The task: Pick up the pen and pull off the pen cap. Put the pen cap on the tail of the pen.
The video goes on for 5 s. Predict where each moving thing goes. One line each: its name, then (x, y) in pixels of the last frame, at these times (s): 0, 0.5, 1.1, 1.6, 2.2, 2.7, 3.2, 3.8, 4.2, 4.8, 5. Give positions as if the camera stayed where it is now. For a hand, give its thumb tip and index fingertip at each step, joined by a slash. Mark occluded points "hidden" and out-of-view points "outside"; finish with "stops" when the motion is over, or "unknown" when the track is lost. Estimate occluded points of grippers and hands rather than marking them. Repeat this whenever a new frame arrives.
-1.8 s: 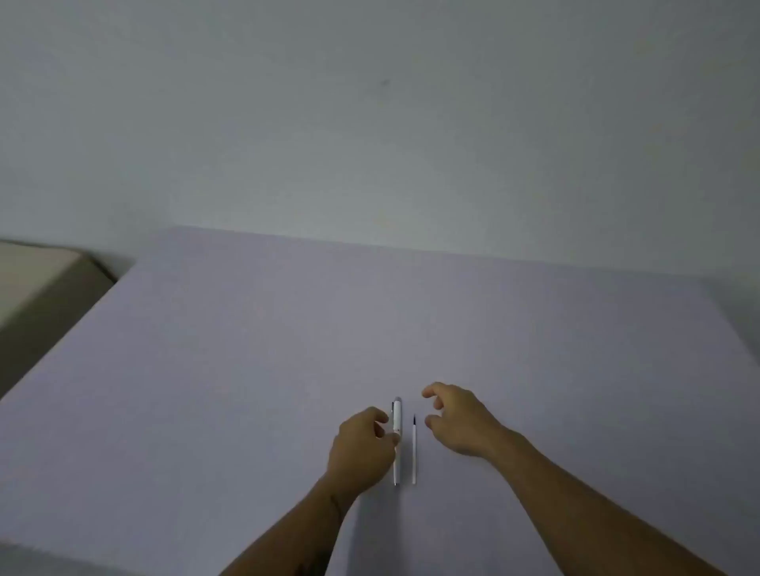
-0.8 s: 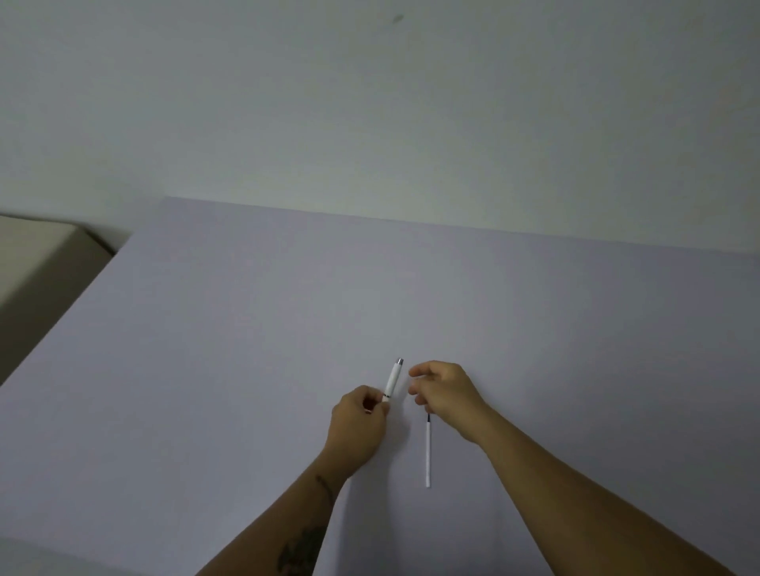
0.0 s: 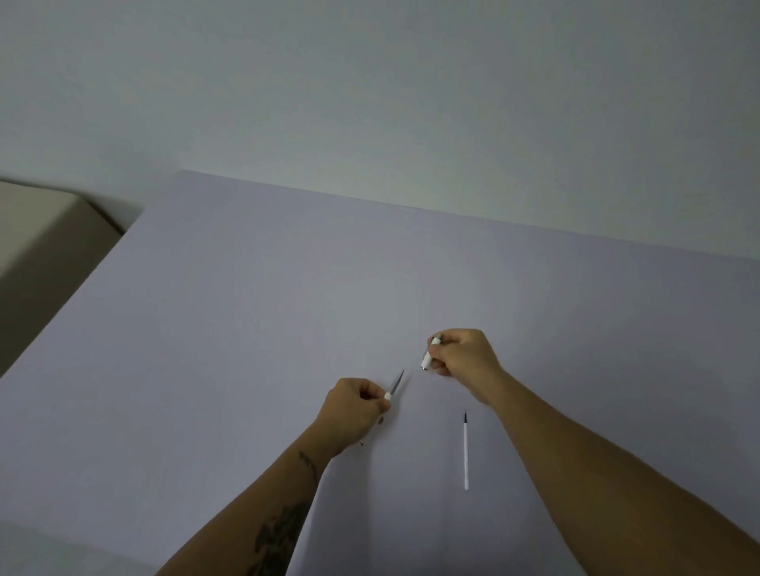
white pen barrel: (378, 416) (369, 419) (388, 405) (438, 423) (375, 442) (346, 448) (332, 441) (331, 441) (334, 436) (342, 440) (335, 446)
silver conical pen tip: (397, 381) (379, 377) (404, 366) (454, 399) (402, 401) (376, 406) (367, 399) (368, 396) (367, 392) (378, 397) (373, 403)
left hand: (386, 399)/(390, 405) (370, 408)/(380, 402) (399, 399)/(396, 390) (439, 422)/(441, 417) (380, 424)/(391, 426) (354, 433)/(362, 427) (348, 425)/(351, 421) (346, 425)/(348, 423) (348, 418)/(353, 416) (357, 423)/(361, 423) (352, 429)/(355, 427)
right hand: (437, 352)/(428, 351) (420, 363)/(424, 360) (445, 375)/(435, 369) (457, 392)/(455, 401) (403, 396)/(397, 401) (374, 400)/(367, 403) (362, 395)/(361, 400) (366, 394)/(364, 393) (362, 391)/(358, 396) (374, 394)/(368, 400) (378, 406)/(356, 402)

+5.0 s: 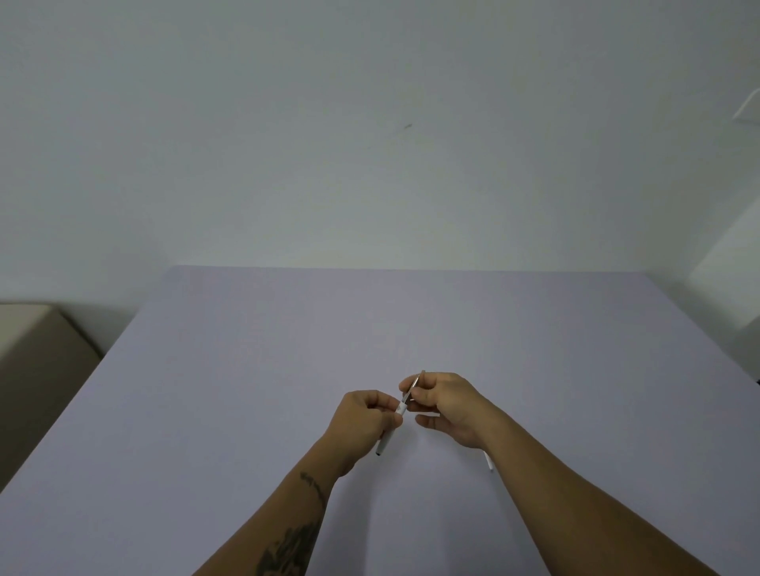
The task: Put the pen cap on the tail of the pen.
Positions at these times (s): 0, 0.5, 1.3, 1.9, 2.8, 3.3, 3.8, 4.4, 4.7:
right hand: (415, 392)/(399, 391) (409, 400)/(397, 398) (406, 398)/(397, 393) (406, 397)/(395, 395) (399, 397)/(390, 395) (403, 394)/(394, 398) (404, 393)/(392, 390) (404, 391)/(398, 394) (415, 397)/(402, 394)

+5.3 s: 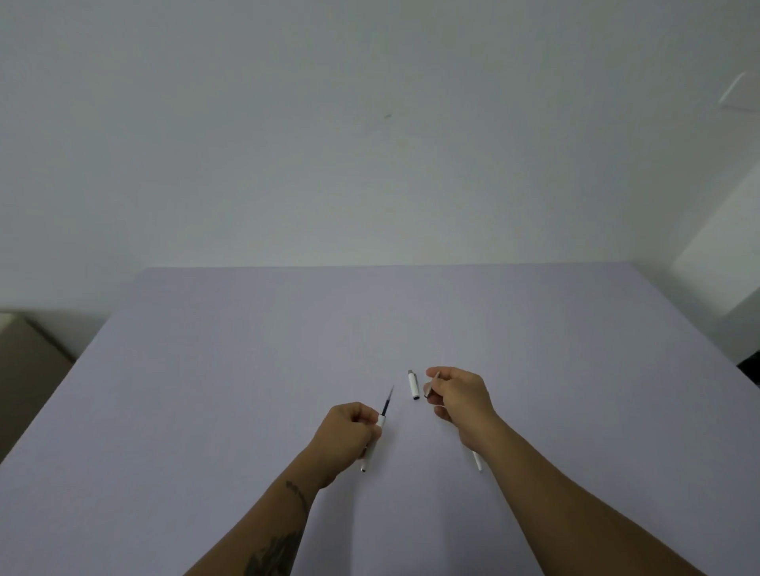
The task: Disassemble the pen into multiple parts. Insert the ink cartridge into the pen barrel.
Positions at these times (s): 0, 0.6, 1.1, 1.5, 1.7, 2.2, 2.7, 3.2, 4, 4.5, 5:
white pen barrel: (372, 443) (384, 438) (397, 443) (409, 437) (410, 435) (421, 438) (420, 433) (396, 456) (376, 461) (383, 446) (394, 429)
silver conical pen tip: (432, 386) (438, 400) (440, 401) (441, 401) (441, 401) (441, 401) (441, 401) (441, 401) hidden hidden hidden
clear ink cartridge with black end: (387, 403) (393, 399) (405, 405) (422, 419) (445, 403) (482, 418) stops
white ink cartridge: (477, 461) (477, 461) (477, 461) (477, 461) (477, 461) (477, 461) (472, 410) (466, 422) (404, 410) (398, 412) (411, 393)
left hand: (374, 433)/(380, 429) (384, 427)/(385, 425) (397, 432)/(400, 431) (409, 437)/(412, 435) (411, 434)/(414, 432) (420, 435)/(425, 434) (415, 431)/(426, 433) (391, 469)/(401, 453) (379, 462)/(386, 449) (388, 445)/(392, 436) (396, 429)/(400, 420)
right hand: (438, 388)/(426, 376) (441, 408)/(442, 401) (431, 404)/(425, 406) (420, 421)/(415, 423) (454, 390)/(449, 395) (487, 422)/(484, 417) (471, 426)/(471, 417) (463, 439)/(462, 422) (414, 397)/(410, 410) (403, 410)/(399, 411) (413, 394)/(409, 393)

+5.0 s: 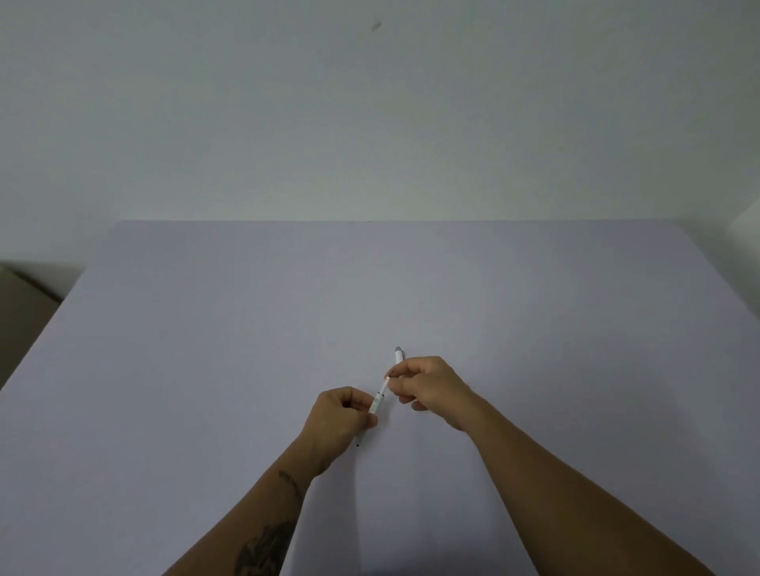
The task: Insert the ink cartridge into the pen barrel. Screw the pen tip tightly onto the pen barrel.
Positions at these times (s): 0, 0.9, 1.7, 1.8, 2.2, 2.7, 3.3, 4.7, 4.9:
white pen barrel: (369, 419) (355, 428) (338, 439) (336, 441) (330, 449) (328, 451) (325, 452) (327, 471) (326, 467)
silver conical pen tip: hidden (410, 376) (362, 414) (360, 415) (352, 430) (351, 435) (346, 435) (346, 431) (346, 423)
white ink cartridge: (382, 391) (367, 402) hidden hidden hidden hidden hidden hidden hidden
left hand: (372, 419)/(376, 411) (357, 434)/(359, 425) (335, 445)/(345, 438) (332, 447)/(342, 442) (325, 456)/(334, 452) (322, 460)/(335, 453) (320, 460)/(331, 454) (330, 470)/(336, 459) (330, 465)/(334, 455)
right hand: (392, 384)/(388, 382) (414, 379)/(406, 382) (372, 409)/(363, 411) (367, 413)/(360, 414) (350, 413)/(359, 432) (354, 414)/(369, 441) (349, 417)/(358, 442) (345, 424)/(340, 427) (341, 418)/(346, 423)

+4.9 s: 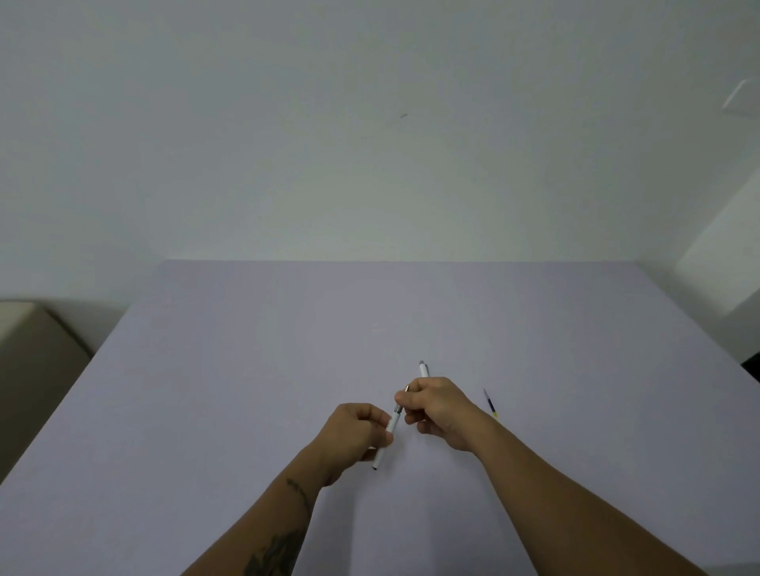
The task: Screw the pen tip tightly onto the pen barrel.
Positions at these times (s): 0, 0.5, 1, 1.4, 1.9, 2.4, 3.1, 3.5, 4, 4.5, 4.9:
white pen barrel: (386, 441) (378, 439) (379, 438) (399, 433) (405, 431) (400, 428) (390, 422) stops
silver conical pen tip: (403, 400) (392, 399) (393, 401) (413, 396) (421, 394) (415, 390) (408, 385) (407, 382) (411, 385) stops
left hand: (388, 440)/(392, 430) (379, 438)/(382, 425) (379, 438)/(383, 427) (399, 432)/(403, 423) (406, 430)/(412, 420) (400, 427)/(406, 418) (391, 422)/(396, 412) stops
right hand: (395, 399)/(400, 404) (383, 399)/(394, 402) (389, 404)/(393, 407) (411, 395)/(408, 397) (420, 392)/(416, 396) (417, 389)/(407, 392) (411, 385)/(400, 386) (404, 382)/(404, 388) (405, 385)/(414, 390) (414, 387)/(405, 388) (407, 386)/(410, 392)

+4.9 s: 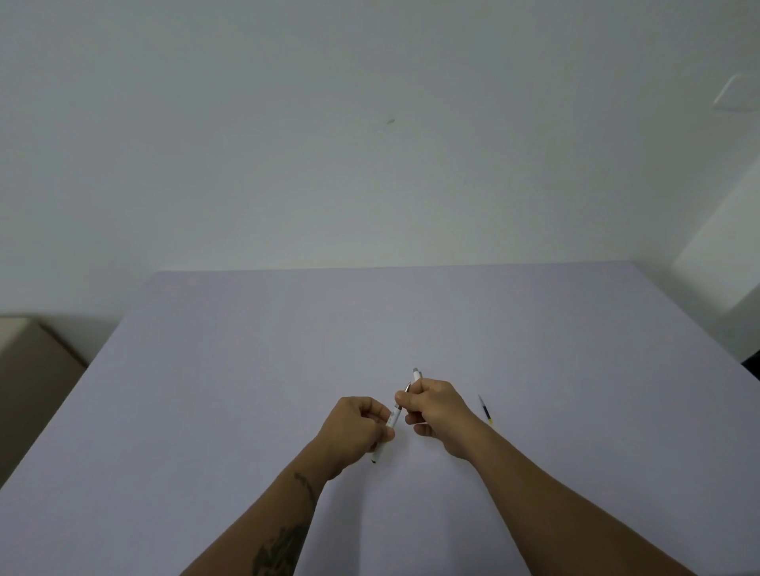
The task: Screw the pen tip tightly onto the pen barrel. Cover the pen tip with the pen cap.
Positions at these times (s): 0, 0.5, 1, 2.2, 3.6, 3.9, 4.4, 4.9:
white pen barrel: (385, 435) (381, 431) (380, 427) (389, 412) (406, 410) (419, 399) (462, 425) (452, 439)
white pen cap: (417, 374) (417, 374) (417, 374) (420, 377) (417, 381) (427, 365) (450, 383) (438, 395)
left hand: (387, 433)/(390, 425) (385, 430)/(387, 422) (386, 425)/(387, 417) (390, 417)/(391, 411) (408, 419)/(411, 411) (423, 404)/(423, 397) (414, 433)/(395, 398) (413, 444)/(391, 405)
right hand: (397, 396)/(400, 403) (395, 391)/(397, 397) (400, 391)/(390, 391) (421, 374)/(421, 365) (421, 377)/(415, 363) (424, 378)/(423, 371) (455, 395)/(450, 393) (442, 410)/(441, 398)

